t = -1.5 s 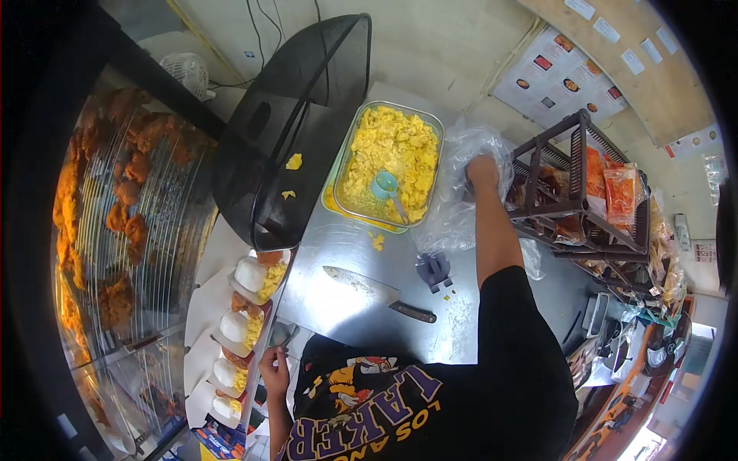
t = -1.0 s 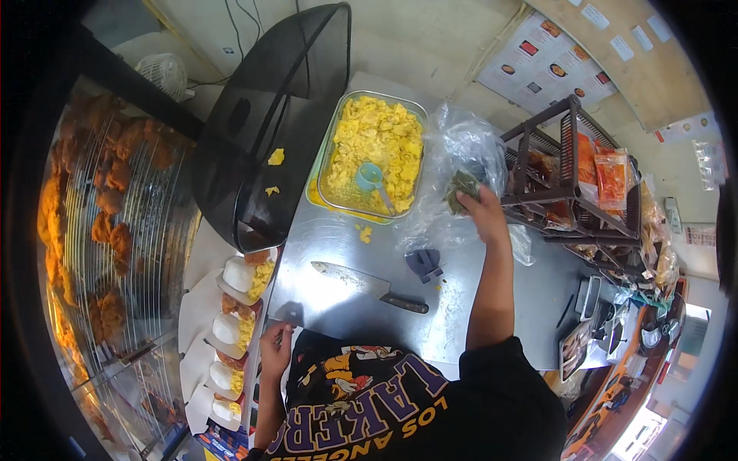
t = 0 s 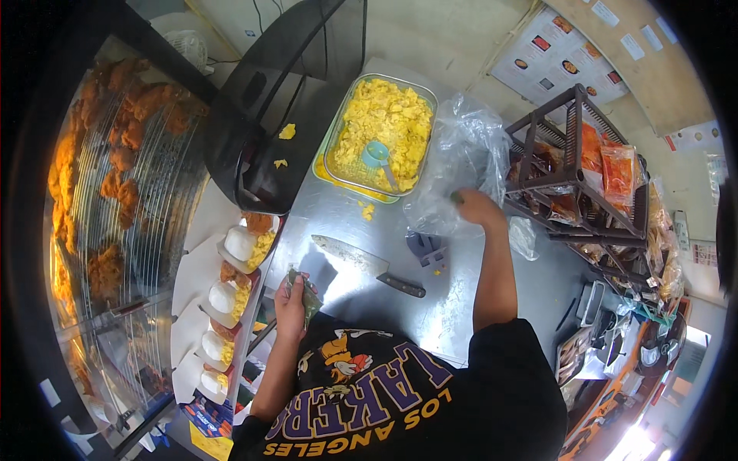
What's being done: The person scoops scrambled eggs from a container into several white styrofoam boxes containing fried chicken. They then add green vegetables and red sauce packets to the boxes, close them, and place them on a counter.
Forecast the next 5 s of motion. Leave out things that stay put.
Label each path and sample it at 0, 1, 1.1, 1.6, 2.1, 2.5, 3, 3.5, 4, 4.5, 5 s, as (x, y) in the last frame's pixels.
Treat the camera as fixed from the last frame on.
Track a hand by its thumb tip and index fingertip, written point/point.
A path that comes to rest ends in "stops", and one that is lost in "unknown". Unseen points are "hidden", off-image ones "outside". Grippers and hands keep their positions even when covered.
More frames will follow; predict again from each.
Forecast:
crumpled clear plastic bag: (459, 167) (484, 328) (484, 328) (484, 328) (484, 328) (484, 328) (485, 319) (524, 413) (550, 438) (537, 434) hidden
small green vegetable packet: (459, 198) (556, 330) (538, 324) (242, 223) stops
small green vegetable packet: (300, 288) (340, 286) (342, 287) (265, 321) (227, 286) stops
small green vegetable packet: (309, 303) (340, 307) (340, 309) (269, 348) (233, 363) (208, 344) (215, 333) stops
left hand: (299, 277)/(307, 276) (341, 279)/(348, 279) (332, 282)/(340, 281) (256, 336)/(239, 320) (219, 360)/(221, 353) (210, 350)/(197, 345) (324, 360)/(324, 346) (516, 397)/(520, 388) (533, 426)/(535, 428) (554, 423)/(557, 422) (562, 409)/(562, 406)
right hand: (461, 200)/(462, 199) (550, 335)/(554, 326) (528, 329)/(530, 318) (246, 304)/(246, 293) (236, 280)/(236, 264) (320, 322)/(324, 310) (484, 345)/(493, 337) (499, 426)/(506, 421) (532, 429)/(556, 425) (534, 428)/(536, 427) (524, 451)/(518, 452)

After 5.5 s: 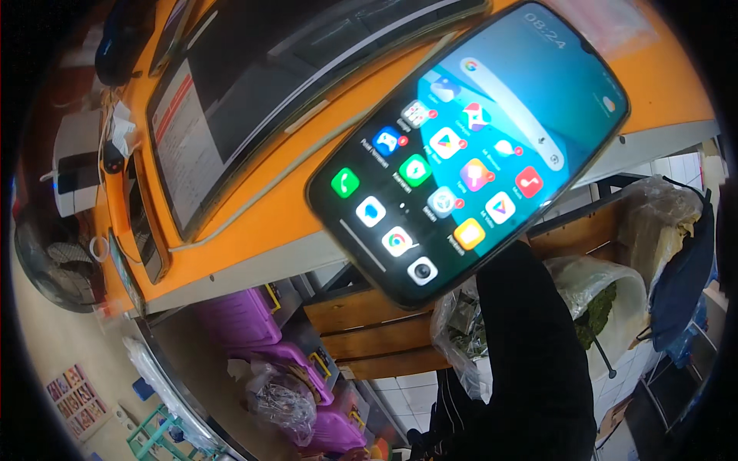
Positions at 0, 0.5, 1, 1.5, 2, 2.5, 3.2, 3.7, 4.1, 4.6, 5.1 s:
left hand: (369, 440)/(372, 437) (363, 447)/(365, 441) outside outside outside outside stops
right hand: (440, 97)/(450, 88) (459, 124)/(453, 114) outside outside outside outside outside outside outside outside outside

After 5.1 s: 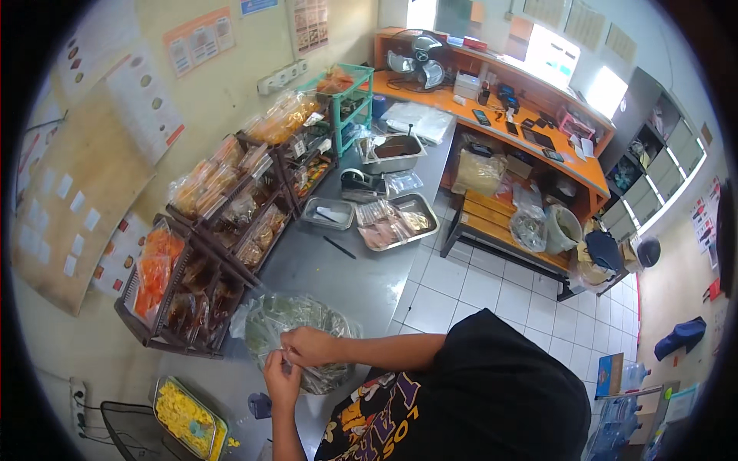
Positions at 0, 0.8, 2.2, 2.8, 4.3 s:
large clear bag of green vegetable packets: (300, 340) (294, 347) (288, 318) (293, 328) (292, 317)
left hand: (296, 361)/(287, 361) (300, 362)/(293, 362) (228, 357)/(230, 346) (301, 418)/(288, 415) outside
right hand: (290, 353)/(292, 347) (307, 306)/(314, 314) (273, 312)/(279, 304) (269, 317)/(262, 312) (180, 343)/(174, 331)

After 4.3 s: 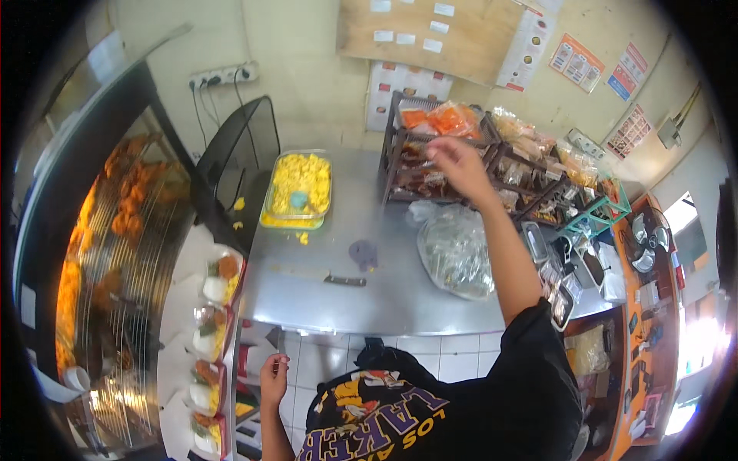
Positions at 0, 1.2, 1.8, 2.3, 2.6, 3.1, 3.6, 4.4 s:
kitchen knife with black handle: (323, 278) (323, 278) (323, 278) (341, 283) (384, 276) (429, 330) hidden hidden
red sauce packet: hidden (423, 181) (299, 360) (302, 342) (326, 314) stops
red sauce packet: hidden (437, 166) (323, 319) (300, 330) (327, 284) stops
red sauce packet: hidden (450, 162) (353, 289) (302, 319) (332, 254) stops
left hand: (283, 361)/(285, 360) (421, 150)/(413, 148) (306, 331)/(305, 336) (300, 304)/(298, 312) (313, 304)/(306, 304) (315, 444)/(312, 445) outside outside
right hand: (428, 160)/(428, 152) (436, 137)/(428, 130) (358, 274)/(360, 268) (362, 296)/(359, 283) (397, 289)/(399, 277) (435, 352)/(439, 350) (439, 386)/(444, 383) (450, 394)/(454, 390)

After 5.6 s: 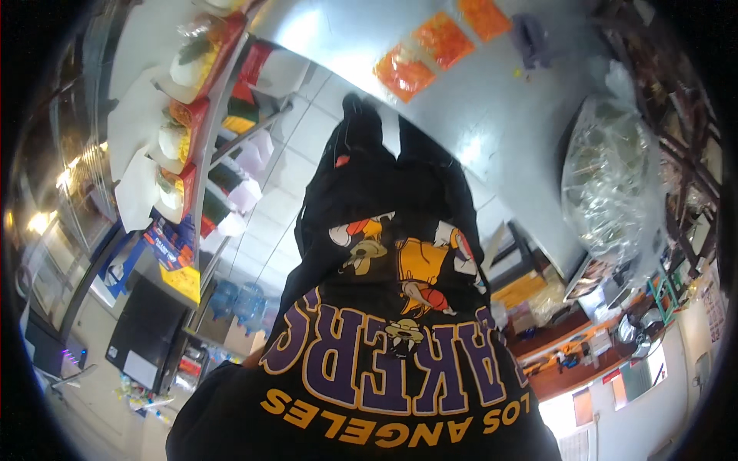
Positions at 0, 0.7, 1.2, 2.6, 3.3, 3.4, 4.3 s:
kitchen knife with black handle: hidden (489, 81) (481, 99) (549, 113) (498, 122) (482, 125) (416, 148)
red sauce packet: (404, 73) (413, 80) (424, 91) (422, 95) (368, 81) (373, 83) hidden
red sauce packet: (444, 40) (435, 45) (444, 51) (445, 55) (419, 73) (421, 73) hidden
red sauce packet: (484, 15) (470, 11) (463, 10) (468, 14) (478, 68) (479, 70) hidden
left hand: (309, 336)/(308, 331) (394, 71)/(385, 54) (410, 81)/(419, 45) (421, 96)/(434, 51) (377, 111)/(396, 82) (381, 106)/(394, 76) unknown
right hand: (471, 277)/(480, 272) (508, 121)/(516, 112) (529, 133)/(504, 95) (584, 160)/(569, 118) (516, 168)/(514, 124) (503, 173)/(500, 129) (437, 220)/(441, 170)

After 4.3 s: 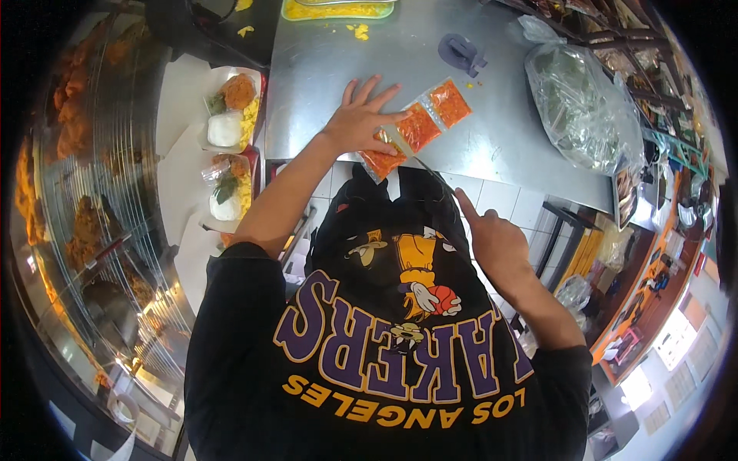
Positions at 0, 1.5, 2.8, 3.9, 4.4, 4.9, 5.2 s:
kitchen knife with black handle: (441, 184) (452, 134) (513, 129) (513, 129) (513, 129) hidden hidden
red sauce packet: hidden (379, 154) (389, 162) (286, 365) (244, 322) (236, 362) (236, 362)
red sauce packet: hidden (413, 126) (410, 133) (518, 156) (405, 136) (305, 258) (273, 279)
red sauce packet: hidden (447, 103) (438, 103) (542, 162) (446, 163) (340, 255) (330, 254)
right hand: (481, 231)/(465, 192) (487, 181)/(472, 134) (461, 141)/(462, 116) (485, 149)/(484, 140) (380, 108)/(395, 113) (286, 252)/(293, 244) (325, 257)/(321, 253)

